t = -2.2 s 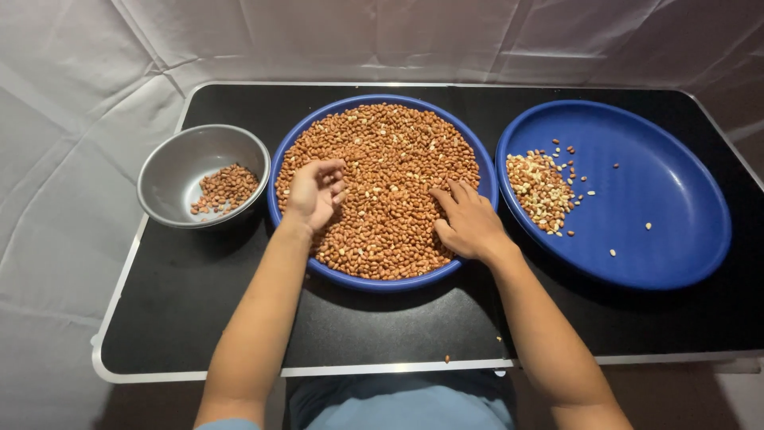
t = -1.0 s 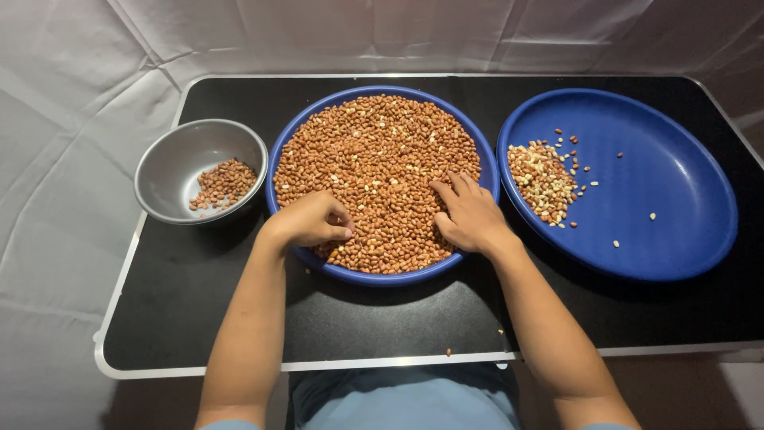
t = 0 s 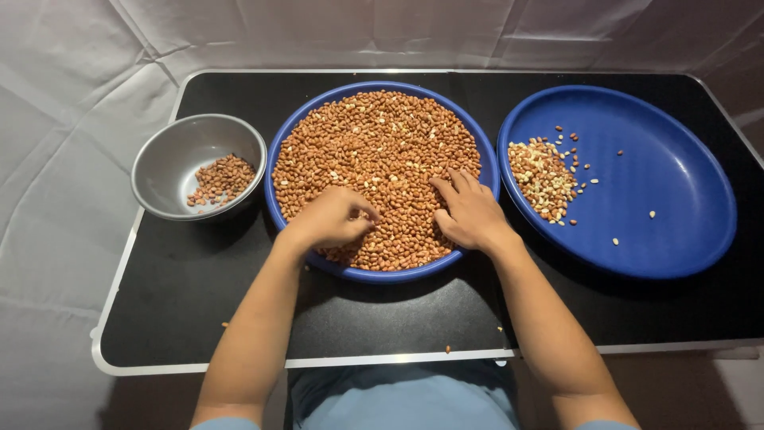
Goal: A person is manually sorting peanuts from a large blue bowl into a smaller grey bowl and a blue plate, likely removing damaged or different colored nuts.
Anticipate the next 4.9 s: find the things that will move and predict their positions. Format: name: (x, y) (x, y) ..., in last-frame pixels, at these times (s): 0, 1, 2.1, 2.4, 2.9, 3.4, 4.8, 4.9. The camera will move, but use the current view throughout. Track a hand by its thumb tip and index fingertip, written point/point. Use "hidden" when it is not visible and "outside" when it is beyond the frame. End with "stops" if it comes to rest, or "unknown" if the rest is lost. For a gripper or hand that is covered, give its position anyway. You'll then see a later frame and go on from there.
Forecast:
left hand: (371, 226)/(379, 221) (340, 156)/(346, 163) (360, 214)/(366, 207) (369, 218)/(370, 215) (320, 157)/(333, 156) (364, 209)/(364, 197) (378, 230)/(377, 224) (368, 202)/(365, 198)

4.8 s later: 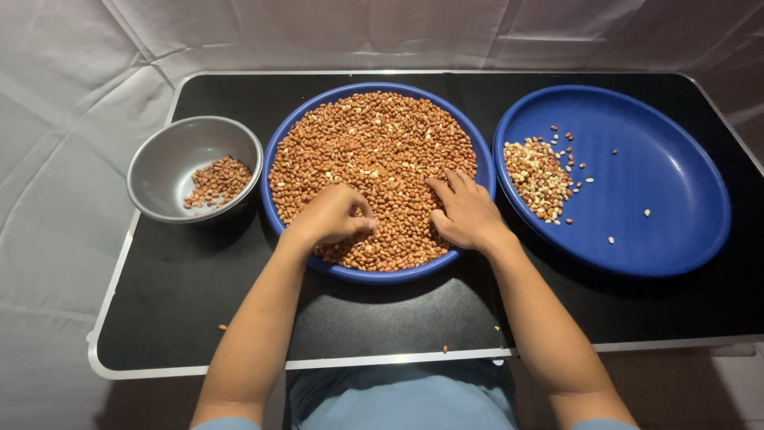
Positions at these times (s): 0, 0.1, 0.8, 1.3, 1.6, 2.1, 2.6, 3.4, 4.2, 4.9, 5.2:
small handful of reddish peanuts: hidden hidden hidden hidden hidden (336, 193) (358, 194) (330, 188) (355, 191) hidden hidden
left hand: (374, 230)/(373, 224) (364, 202)/(361, 198) (367, 186)/(344, 183) (341, 200)/(336, 198) (353, 211)/(353, 206) (355, 198)/(358, 194) (390, 203)/(383, 204) (345, 165)/(344, 169) (378, 194)/(378, 193) (368, 204)/(372, 197) (364, 214)/(370, 211)

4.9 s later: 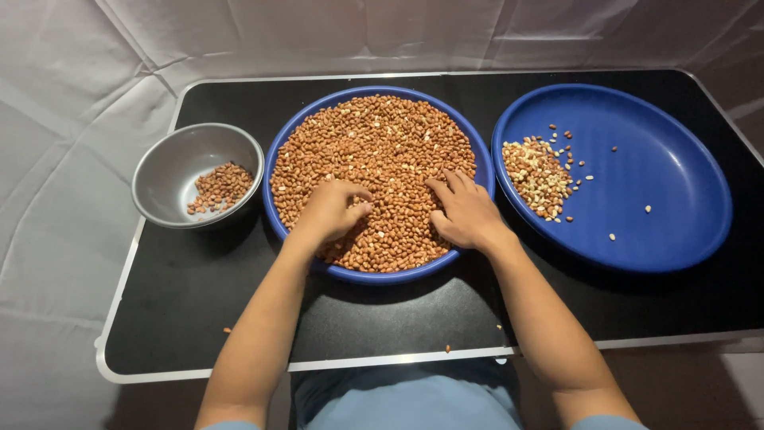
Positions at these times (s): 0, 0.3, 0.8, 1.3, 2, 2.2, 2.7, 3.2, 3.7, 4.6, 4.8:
left hand: (368, 206)/(372, 199) (364, 216)/(370, 213) (373, 216)/(373, 215) (221, 137)/(220, 147) (251, 155)/(204, 121) (339, 256)/(336, 243) (416, 211)/(406, 193) (379, 194)/(363, 169) (420, 211)/(404, 188) (344, 211)/(384, 169) (342, 210)/(365, 157)
right hand: (435, 213)/(427, 182) (435, 213)/(428, 182) (435, 212)/(428, 183) (434, 212)/(427, 183) (435, 213)/(428, 183) (435, 213)/(428, 183) (435, 212)/(428, 182) (435, 213)/(427, 182) (434, 214)/(427, 183) (435, 211)/(425, 181) (413, 225)/(402, 211)

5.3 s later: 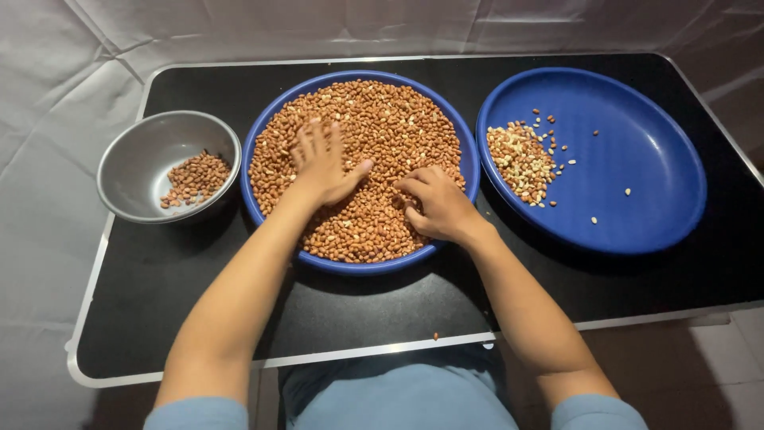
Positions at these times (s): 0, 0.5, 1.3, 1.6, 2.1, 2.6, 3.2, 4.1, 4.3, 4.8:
small handful of pale peanuts: hidden hidden hidden hidden (394, 171) (383, 187) (388, 202) (395, 226) (389, 231) (381, 235)
left hand: (376, 165)/(336, 127) (384, 208)/(388, 181) (347, 187)/(324, 159) (344, 179)/(327, 162) (330, 187)/(328, 161) stops
right hand: (408, 207)/(397, 189) (421, 201)/(409, 183) (380, 159)/(377, 148) (378, 159)/(373, 148) (387, 163)/(380, 159) (381, 195)/(367, 183) (361, 205)/(360, 200) (377, 243)/(364, 233) (376, 248)/(359, 238) (366, 244)/(355, 240)

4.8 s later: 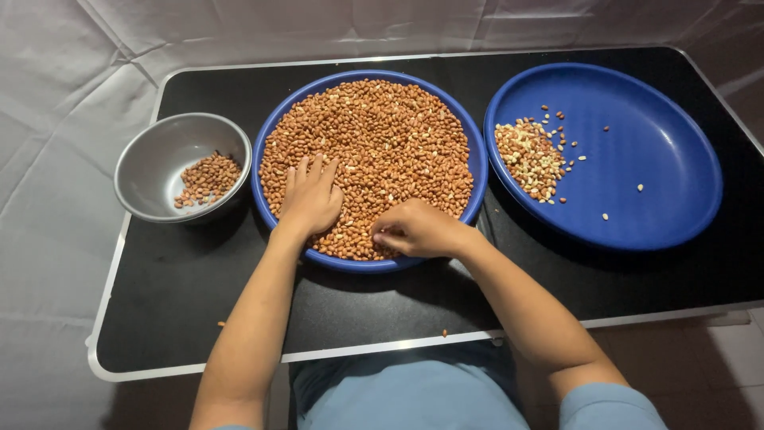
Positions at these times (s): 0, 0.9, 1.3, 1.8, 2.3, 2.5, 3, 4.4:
small handful of pale peanuts: (390, 233) (450, 172) (443, 181) (443, 180) (443, 179) (414, 208) (398, 209) hidden
right hand: (376, 242)/(365, 238) (448, 146)/(430, 145) (431, 191)/(426, 178) (418, 200)/(411, 193) (428, 159)/(419, 161) (391, 226)/(385, 216) (385, 216)/(380, 211) (387, 226)/(379, 221)

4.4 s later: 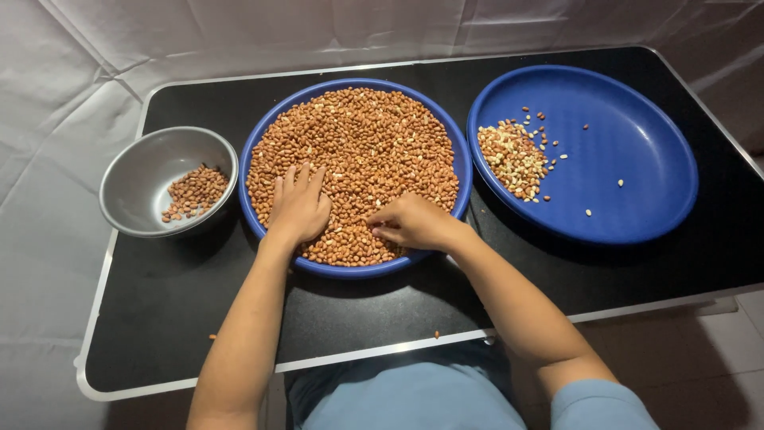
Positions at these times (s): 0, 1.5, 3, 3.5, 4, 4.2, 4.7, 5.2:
right hand: (374, 231)/(365, 227) (427, 173)/(419, 165) (420, 152)/(408, 151) (400, 179)/(397, 169) (390, 193)/(382, 186) (392, 192)/(389, 189) (416, 143)/(412, 147) (360, 225)/(352, 222)

